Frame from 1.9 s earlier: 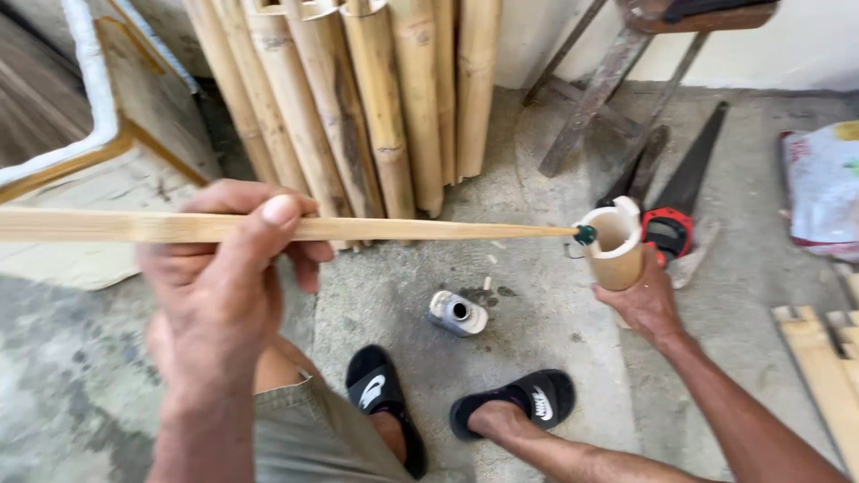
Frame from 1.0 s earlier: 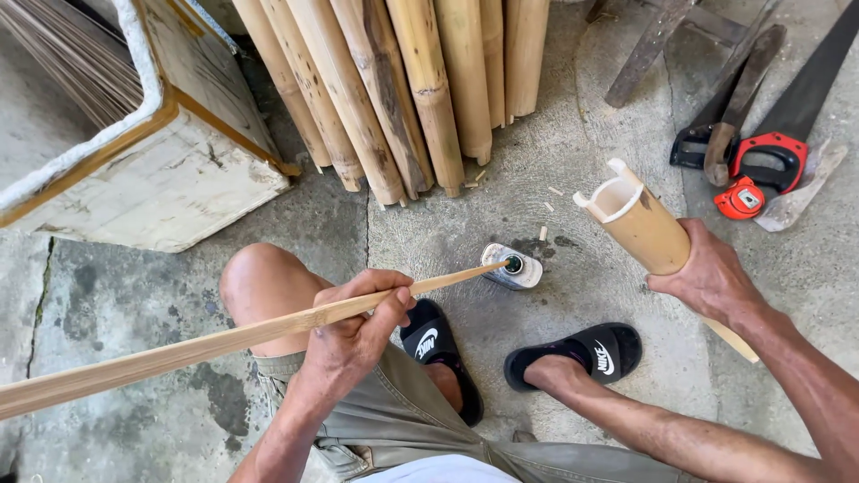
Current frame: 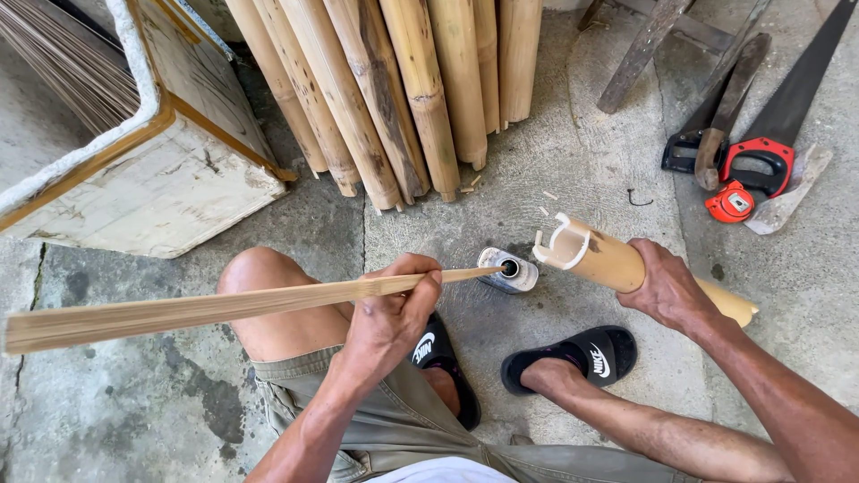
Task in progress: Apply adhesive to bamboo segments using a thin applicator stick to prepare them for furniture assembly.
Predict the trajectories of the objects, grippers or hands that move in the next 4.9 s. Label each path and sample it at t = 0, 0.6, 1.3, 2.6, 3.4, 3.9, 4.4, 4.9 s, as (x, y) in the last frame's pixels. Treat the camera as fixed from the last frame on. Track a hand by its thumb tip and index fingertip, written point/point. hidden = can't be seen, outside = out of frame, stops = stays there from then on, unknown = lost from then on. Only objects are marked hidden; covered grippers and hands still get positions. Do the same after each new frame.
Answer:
thin bamboo applicator stick with green tip: (349, 290) (329, 294) (320, 313) (346, 344) (360, 383) (275, 336) (257, 303) (258, 269)
notched hollow bamboo segment: (638, 272) (637, 271) (649, 271) (650, 259) (662, 250) (678, 248) (687, 229) (680, 228)
left hand: (435, 276)/(440, 273) (404, 279)/(416, 276) (433, 269)/(442, 260) (455, 294)/(462, 283) (469, 315)/(474, 306) (396, 284)/(406, 269) (363, 264)/(376, 250) (379, 230)/(394, 218)
right hand: (620, 294)/(632, 248) (617, 291)/(628, 246) (623, 289)/(634, 247) (634, 284)/(653, 235) (643, 277)/(670, 229) (650, 267)/(685, 213) (653, 255)/(695, 198) (646, 257)/(690, 192)

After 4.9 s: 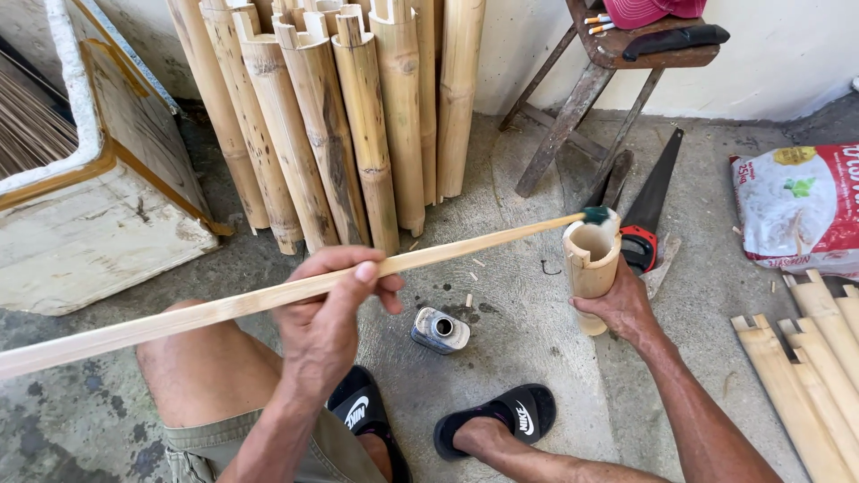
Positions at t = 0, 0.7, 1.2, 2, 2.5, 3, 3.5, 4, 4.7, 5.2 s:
thin bamboo applicator stick with green tip: (248, 302) (271, 279) (309, 282) (276, 319) (222, 339) (270, 331) (389, 315) (334, 326) (305, 340) (286, 345)
notched hollow bamboo segment: (592, 280) (591, 282) (604, 275) (677, 267) (694, 261) (607, 279) (559, 306) (549, 317) stops
left hand: (367, 268)/(379, 259) (383, 248)/(397, 239) (415, 254)/(426, 246) (390, 281)/(402, 274) (354, 287)/(363, 279) (362, 313)/(373, 313) (435, 313)/(428, 310) (407, 316)/(408, 317) (380, 328)/(386, 325) (354, 328)/(363, 326)
right hand: (569, 305)/(597, 253) (568, 306)/(594, 254) (591, 307)/(612, 264) (658, 293)/(680, 253) (669, 261)/(736, 243) (587, 293)/(615, 249) (551, 332)/(557, 285) (546, 345)/(547, 298) stops

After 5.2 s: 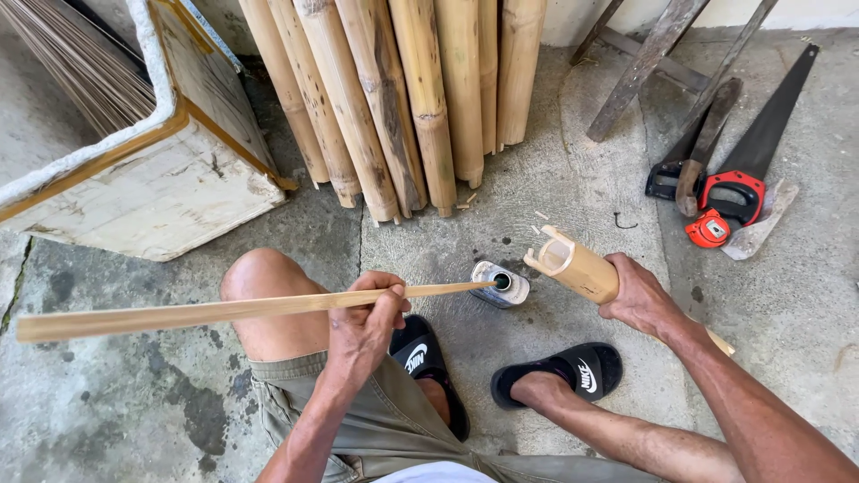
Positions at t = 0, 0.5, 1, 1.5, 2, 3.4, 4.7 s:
thin bamboo applicator stick with green tip: (329, 301) (280, 288) (307, 282) (312, 301) (332, 307) (262, 324) (184, 258)
notched hollow bamboo segment: (608, 287) (615, 286) (614, 289) (617, 289) (619, 288) (642, 284) (639, 268)
left hand: (393, 286)/(403, 285) (374, 267)/(385, 268) (413, 255)/(422, 253) (423, 264)/(433, 261) (439, 273)/(448, 272) (376, 279)/(386, 271) (351, 211)/(374, 215)
right hand: (602, 317)/(605, 266) (607, 318)/(607, 269) (609, 319)/(605, 270) (609, 317)/(610, 267) (609, 317)/(612, 265) (626, 297)/(639, 245) (630, 289)/(641, 221)

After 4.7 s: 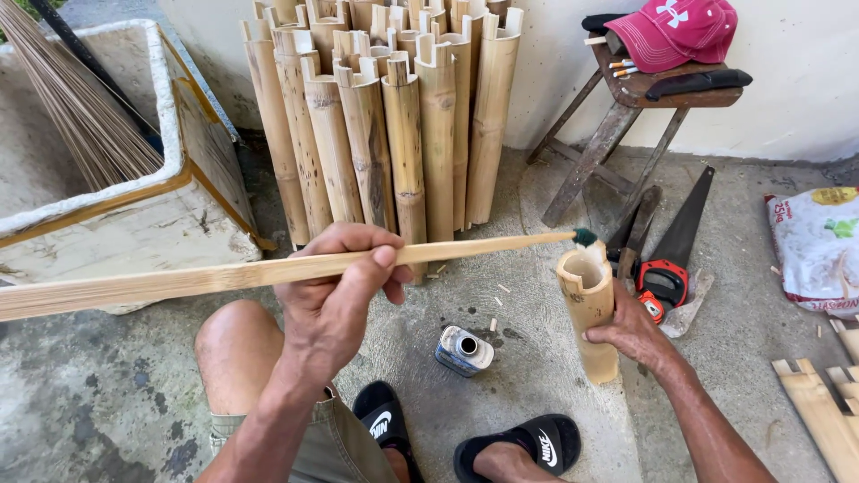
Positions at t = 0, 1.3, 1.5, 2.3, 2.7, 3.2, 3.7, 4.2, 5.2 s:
thin bamboo applicator stick with green tip: (242, 276) (366, 191) (381, 224) (193, 232) (239, 272) (300, 298) (442, 273) (361, 300) (311, 289)
notched hollow bamboo segment: (593, 319) (582, 340) (582, 366) (621, 331) (694, 286) (683, 321) (683, 335) (627, 343) (610, 341)
left hand: (382, 247)/(399, 251) (468, 248)/(478, 260) (469, 279)/(475, 288) (344, 242)/(357, 246) (343, 269)/(352, 271) (379, 297)/(388, 297) (461, 308)/(460, 312) (414, 304)/(417, 306) (402, 291)/(410, 294)
right hand: (587, 338)/(592, 280) (576, 378)/(569, 314) (564, 391)/(563, 332) (613, 361)/(618, 306) (660, 313)/(677, 281) (725, 287)/(730, 284) (722, 345)/(689, 327) (662, 332)/(636, 329) (639, 333)/(610, 329)

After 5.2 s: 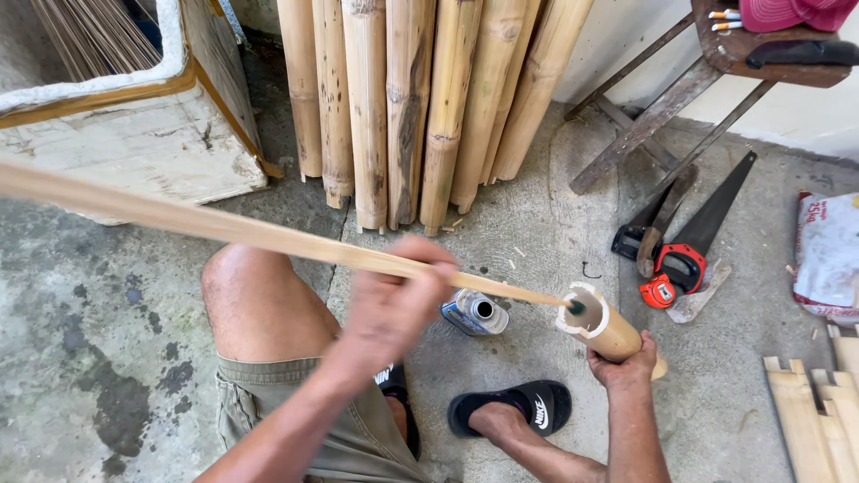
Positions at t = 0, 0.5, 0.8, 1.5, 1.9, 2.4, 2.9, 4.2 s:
thin bamboo applicator stick with green tip: (342, 255) (528, 370) (520, 363) (552, 349) (570, 386) (465, 377) (475, 387) (463, 331)
notched hollow bamboo segment: (616, 338) (641, 331) (642, 337) (649, 336) (658, 343) (641, 343) (650, 340) (651, 345)
left hand: (447, 273)/(454, 277) (595, 359)/(600, 346) (607, 362)/(610, 355) (632, 359)/(621, 357) (628, 374)/(632, 366) (587, 356)/(579, 366) (593, 361)/(590, 355) (568, 360)/(561, 369)
right hand: (649, 335)/(618, 326) (657, 316)/(637, 307) (675, 316)/(629, 306) (681, 333)/(646, 312) (682, 331)/(651, 319) (681, 332)/(655, 316) (680, 325)/(660, 308) (682, 333)/(651, 317)

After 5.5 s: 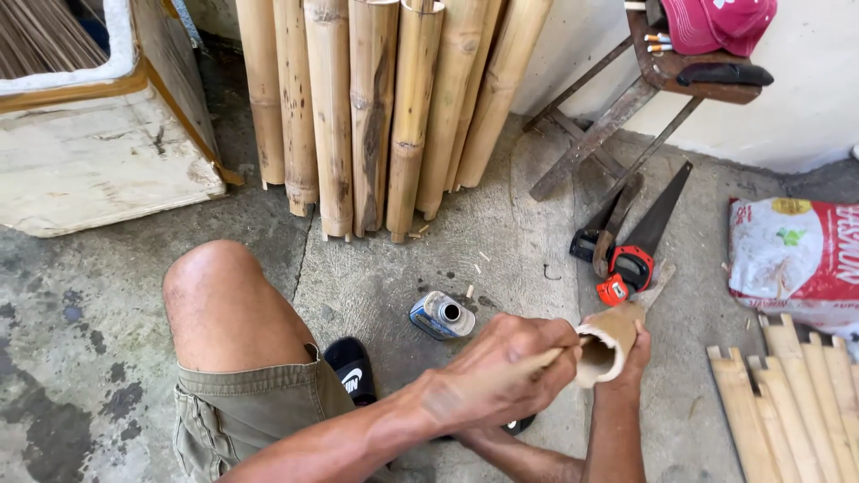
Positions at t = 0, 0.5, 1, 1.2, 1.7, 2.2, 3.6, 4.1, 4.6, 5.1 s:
thin bamboo applicator stick with green tip: (510, 373) (457, 388) (366, 258) (228, 219) (198, 268) (300, 286) (367, 280) (340, 284) (317, 284) (356, 279)
notched hollow bamboo segment: (613, 330) (616, 326) (629, 336) (630, 355) (607, 335) (586, 312) (573, 328) stops
left hand: (566, 355)/(572, 350) (552, 360)/(546, 361) (471, 279)/(483, 291) (345, 228)/(362, 232) (351, 244)/(361, 237) (420, 276)/(424, 265) (442, 288)/(440, 288) (417, 289)/(420, 290) (433, 271)/(439, 269) (470, 264)/(471, 261)
right hand: (640, 320)/(612, 305) (646, 318)/(616, 307) (647, 322)/(622, 309) (644, 327)/(623, 314) (634, 340)/(609, 314) (621, 312)/(594, 299) (599, 320)/(570, 314) (595, 319)/(565, 316) stops

